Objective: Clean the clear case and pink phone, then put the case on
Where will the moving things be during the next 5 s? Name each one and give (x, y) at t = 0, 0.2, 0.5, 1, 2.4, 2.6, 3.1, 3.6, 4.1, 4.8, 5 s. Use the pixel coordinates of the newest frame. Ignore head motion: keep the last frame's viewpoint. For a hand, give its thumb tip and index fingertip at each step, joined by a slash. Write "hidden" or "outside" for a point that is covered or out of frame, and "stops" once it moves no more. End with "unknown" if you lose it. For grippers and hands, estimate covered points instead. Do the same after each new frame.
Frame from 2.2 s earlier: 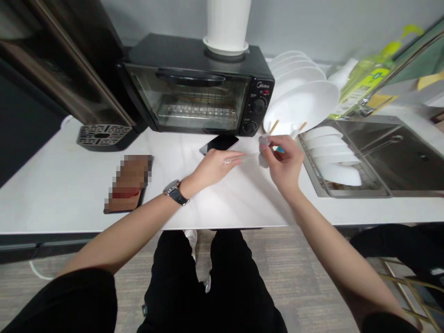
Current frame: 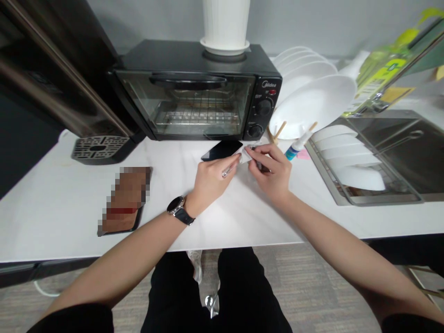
small white cleaning wipe: (246, 155) (229, 178) (253, 149) (229, 177) (253, 152) (260, 145) (232, 173) (259, 147) (232, 173) (258, 144) (250, 151)
left hand: (233, 164)/(242, 161) (237, 175)/(249, 160) (234, 164)/(244, 158) (236, 172)/(247, 159) (236, 164)/(243, 159) stops
right hand: (252, 159)/(243, 151) (236, 181)/(225, 174) (260, 154)/(252, 146) (237, 177)/(226, 171) (259, 156)/(250, 147) (265, 147)/(257, 140) (237, 179)/(227, 172) (264, 146)/(258, 139) (237, 179)/(224, 173) (263, 147)/(256, 139) (255, 155)/(247, 146)

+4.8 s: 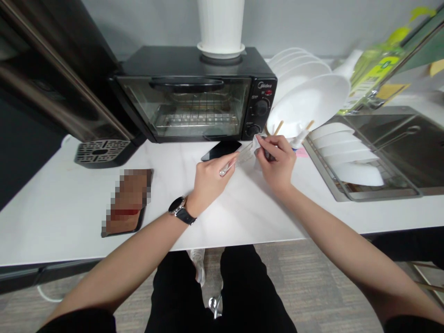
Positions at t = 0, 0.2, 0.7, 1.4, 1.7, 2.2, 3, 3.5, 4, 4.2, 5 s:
small white cleaning wipe: (256, 143) (248, 150) (231, 170) (247, 151) (230, 170) (258, 146) (233, 167) (257, 143) (229, 171) (230, 170) (242, 157)
left hand: (233, 162)/(240, 156) (232, 162)/(239, 157) (233, 164)/(240, 164) (232, 163)/(239, 159) (228, 164)/(241, 164) (232, 163)/(238, 157) (231, 165)/(241, 166) (233, 163)/(240, 157) (230, 165)/(239, 167) stops
right hand: (261, 146)/(254, 138) (253, 154)/(245, 146) (238, 173)/(226, 165) (254, 154)/(244, 146) (236, 177)/(224, 168) (264, 147)/(256, 138) (239, 176)/(228, 166) (262, 146)/(253, 138) (237, 177)/(224, 169) (238, 175)/(225, 168) (248, 162)/(237, 152)

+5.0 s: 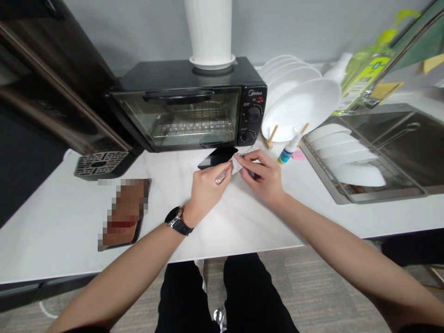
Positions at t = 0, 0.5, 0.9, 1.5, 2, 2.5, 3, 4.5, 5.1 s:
small white cleaning wipe: (237, 164) (239, 162) (249, 152) (239, 166) (247, 163) (237, 176) (243, 172) (232, 187) (250, 162)
left hand: (229, 170)/(233, 171) (229, 169)/(232, 170) (234, 167)/(235, 160) (230, 169)/(237, 158) (229, 172)/(239, 161) (227, 176)/(240, 168) (230, 174)/(241, 166) (231, 180)/(246, 164) (230, 173)/(240, 161)
right hand: (243, 168)/(231, 159) (245, 164)/(235, 157) (255, 154)/(248, 149) (238, 165)/(233, 163) (252, 168)/(245, 155) (245, 179)/(235, 170) (249, 174)/(241, 162) (239, 189)/(227, 184) (254, 167)/(245, 153)

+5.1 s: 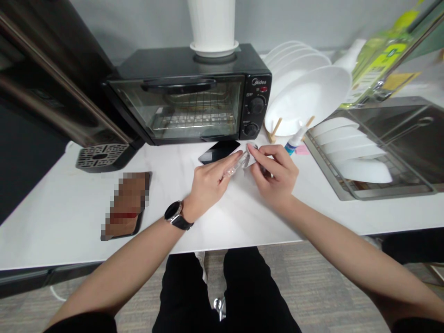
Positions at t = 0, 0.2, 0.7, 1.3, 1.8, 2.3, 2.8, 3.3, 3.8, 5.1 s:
small white cleaning wipe: (251, 155) (241, 168) (238, 173) (242, 167) (242, 170) (244, 166) (241, 171) (246, 164) (241, 173) (251, 155)
left hand: (231, 167)/(241, 155) (231, 169)/(243, 162) (231, 170)/(242, 160) (232, 169)/(243, 162) (232, 170)/(245, 160) (233, 169)/(244, 159) (233, 170)/(245, 162) (234, 169)/(244, 161) (234, 171)/(245, 164) (233, 170)/(244, 156)
right hand: (256, 160)/(247, 146) (249, 172)/(239, 158) (246, 174)/(235, 164) (250, 169)/(241, 157) (248, 172)/(238, 161) (251, 167)/(242, 154) (248, 172)/(238, 161) (252, 167)/(244, 154) (247, 176)/(239, 165) (258, 162)/(248, 146)

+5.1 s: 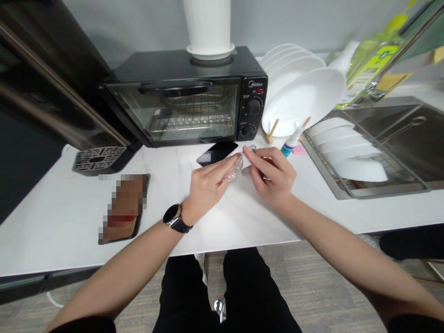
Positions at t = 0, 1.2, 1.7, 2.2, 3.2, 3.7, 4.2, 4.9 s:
clear phone case: (234, 168) (233, 169) (235, 169) (238, 160) (235, 162) (234, 161) (230, 162) (234, 161)
small white cleaning wipe: (248, 156) (246, 159) (236, 175) (259, 153) (241, 160) (247, 153) (225, 173) (248, 147)
right hand: (256, 163)/(245, 148) (254, 165)/(243, 149) (241, 177)/(231, 167) (262, 146)/(255, 139) (241, 159)/(236, 156) (247, 154)/(240, 149) (230, 175)/(220, 168) (249, 150)/(240, 144)

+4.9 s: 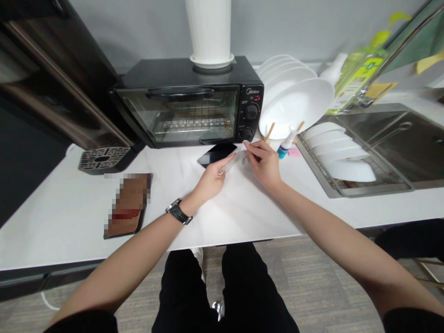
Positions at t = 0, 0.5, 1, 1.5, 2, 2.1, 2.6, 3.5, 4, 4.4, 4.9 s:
small white cleaning wipe: (246, 148) (230, 167) (242, 148) (230, 163) (238, 151) (227, 166) (246, 147) (236, 158) (229, 164) (235, 160) (230, 162)
right hand: (246, 151)/(238, 145) (236, 165)/(225, 160) (244, 152)/(236, 146) (237, 163)/(226, 156) (239, 159)/(230, 152) (232, 170)/(220, 163) (247, 150)/(239, 143) (241, 158)/(230, 152) (234, 166)/(222, 158) (241, 160)/(228, 155) (236, 166)/(223, 159)

